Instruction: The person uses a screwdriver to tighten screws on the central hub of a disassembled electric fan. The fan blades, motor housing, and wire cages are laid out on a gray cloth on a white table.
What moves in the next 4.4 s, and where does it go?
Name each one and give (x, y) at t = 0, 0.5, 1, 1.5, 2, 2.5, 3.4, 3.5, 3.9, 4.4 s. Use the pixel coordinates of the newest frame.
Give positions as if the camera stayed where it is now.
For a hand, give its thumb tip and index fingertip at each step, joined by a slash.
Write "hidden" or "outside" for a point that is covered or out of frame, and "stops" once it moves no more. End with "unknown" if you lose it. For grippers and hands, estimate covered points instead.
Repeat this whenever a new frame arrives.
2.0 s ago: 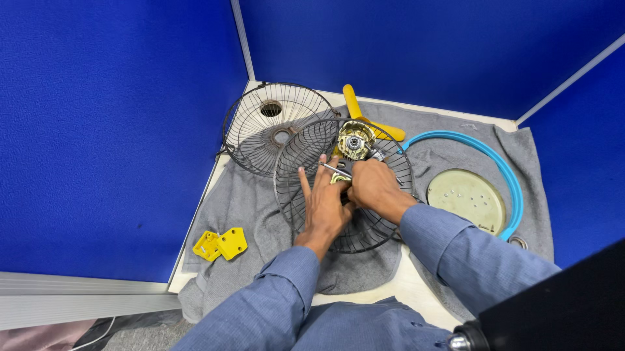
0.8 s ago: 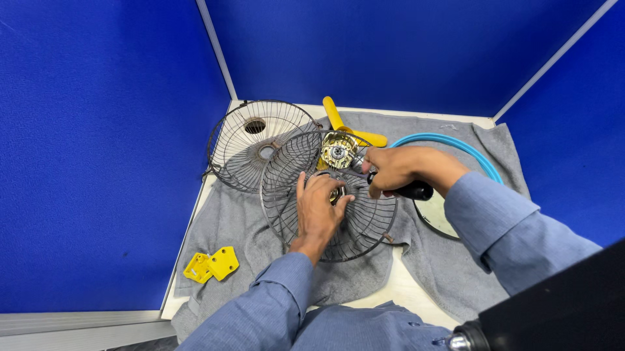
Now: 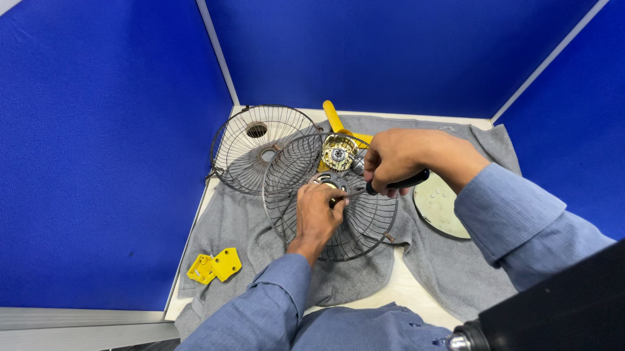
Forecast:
black-handled screwdriver: (376, 186) (371, 187) (368, 184) (363, 177) (360, 171) (360, 172) (360, 172) (360, 173) (366, 180) (360, 180)
right hand: (383, 189)/(377, 184) (374, 189)/(372, 187) (371, 184)/(367, 168) (359, 167)/(377, 171) (361, 181)/(354, 170) (366, 181)/(358, 173) (374, 177)/(357, 171) (365, 180)/(349, 159) (369, 173)/(370, 154) (340, 166)/(355, 149)

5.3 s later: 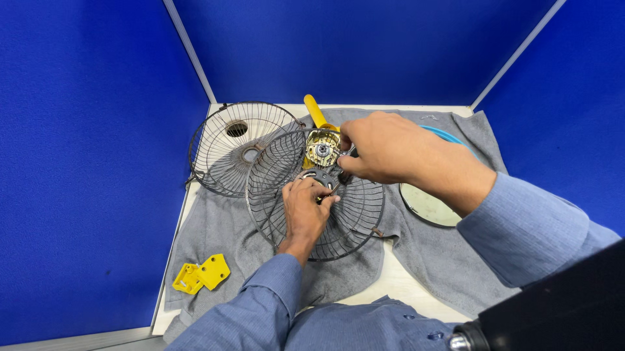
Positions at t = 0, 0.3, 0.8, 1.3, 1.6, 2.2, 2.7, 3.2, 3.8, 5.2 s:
black-handled screwdriver: (346, 175) (351, 154) (383, 164) (372, 185) (391, 176) (405, 172) (354, 176) (351, 176) (350, 177) (343, 173)
small metal screw: hidden hidden hidden (361, 195) (372, 185) (460, 209) hidden hidden hidden hidden
left hand: (339, 199)/(329, 193) (340, 186)/(330, 185) (354, 175)/(354, 175) (356, 189)/(360, 191) (345, 188)/(338, 181) (324, 210)/(303, 177) (323, 192)/(314, 172) (317, 188)/(316, 177) (315, 190)/(311, 177) (318, 185)/(315, 178)
right hand: (343, 160)/(348, 145) (350, 137)/(360, 129) (374, 178)/(371, 180) (361, 200)/(364, 198) (376, 194)/(379, 190) (395, 181)/(394, 177) (362, 185)/(365, 169) (359, 184)/(361, 169) (358, 183)/(360, 166) (349, 180)/(353, 165)

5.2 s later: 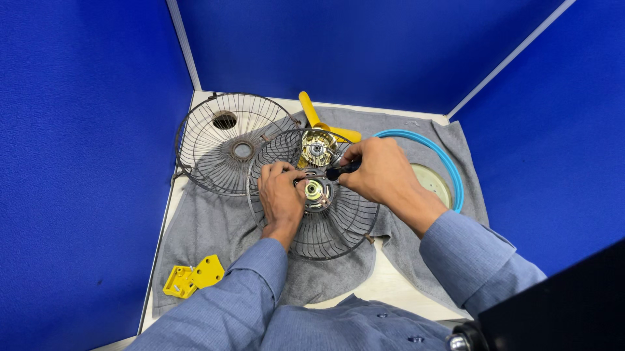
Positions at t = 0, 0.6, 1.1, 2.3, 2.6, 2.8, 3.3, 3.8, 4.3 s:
black-handled screwdriver: (335, 173) (327, 170) (326, 169) (322, 165) stops
right hand: (342, 180)/(345, 165) (335, 161)/(349, 164) (332, 157)/(349, 163) (327, 149)/(348, 163) (327, 147)/(348, 159) (326, 152)/(349, 161) (329, 160)/(340, 154) (318, 163)/(321, 147) (335, 161)/(325, 152)

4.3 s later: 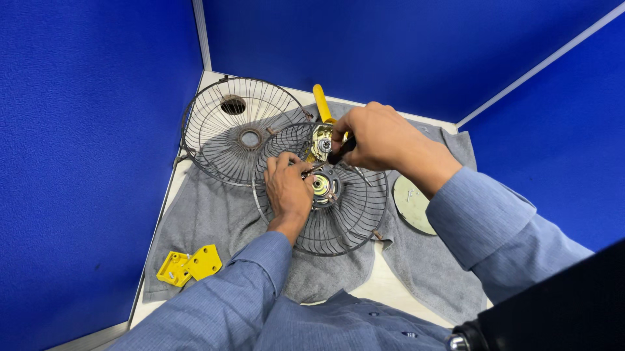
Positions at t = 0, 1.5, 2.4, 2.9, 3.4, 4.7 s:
black-handled screwdriver: (337, 155) (325, 155) (330, 158) (329, 150) (334, 149) (324, 148)
right hand: (350, 154)/(340, 145) (314, 130)/(341, 141) (338, 147)/(345, 135) (330, 152)/(322, 118) (334, 152)/(336, 119) (324, 149)/(322, 117)

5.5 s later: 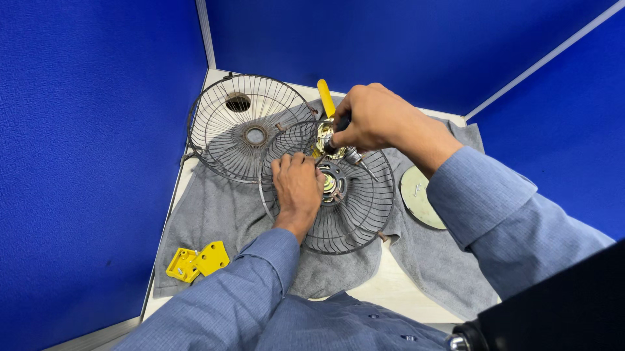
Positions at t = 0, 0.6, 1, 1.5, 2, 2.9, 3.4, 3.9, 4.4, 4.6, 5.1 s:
left hand: (318, 170)/(312, 162) (318, 170)/(312, 165) (319, 172)/(313, 166) (318, 171)/(313, 163) (321, 176)/(314, 160) (337, 189)/(312, 161) (337, 189)/(309, 148) (337, 188)/(307, 147) (332, 176)/(314, 157) (317, 173)/(311, 158) (338, 187)/(309, 154)
right hand: (336, 143)/(342, 131) (312, 137)/(349, 141) (334, 150)/(333, 136) (326, 130)/(345, 127) (338, 145)/(334, 124) (339, 142)/(335, 114) (321, 119)/(342, 106) (327, 149)/(322, 136) (323, 135)/(341, 135) (336, 138)/(340, 134) (340, 146)/(341, 126)

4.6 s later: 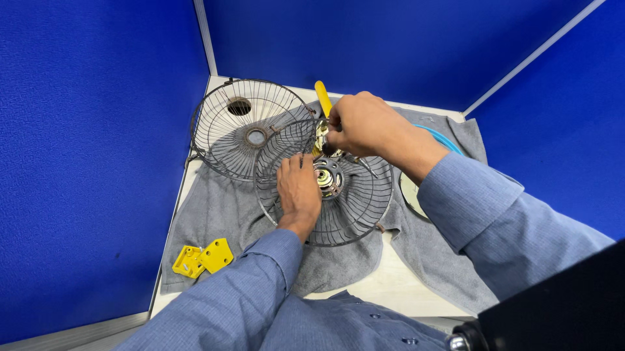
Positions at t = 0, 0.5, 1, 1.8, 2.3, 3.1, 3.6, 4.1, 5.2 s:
left hand: (317, 172)/(311, 157) (337, 186)/(308, 153) (343, 203)/(308, 153) (341, 203)/(309, 149) (342, 200)/(309, 149) (342, 201)/(313, 155) (341, 201)/(311, 156) (318, 175)/(307, 158) (316, 179)/(310, 163)
right hand: (333, 136)/(338, 132) (338, 144)/(339, 125) (333, 136)/(351, 141) (331, 138)/(346, 131) (347, 152)/(339, 141) (338, 140)/(346, 137) (342, 143)/(333, 132) (340, 147)/(339, 124) (344, 143)/(332, 134)

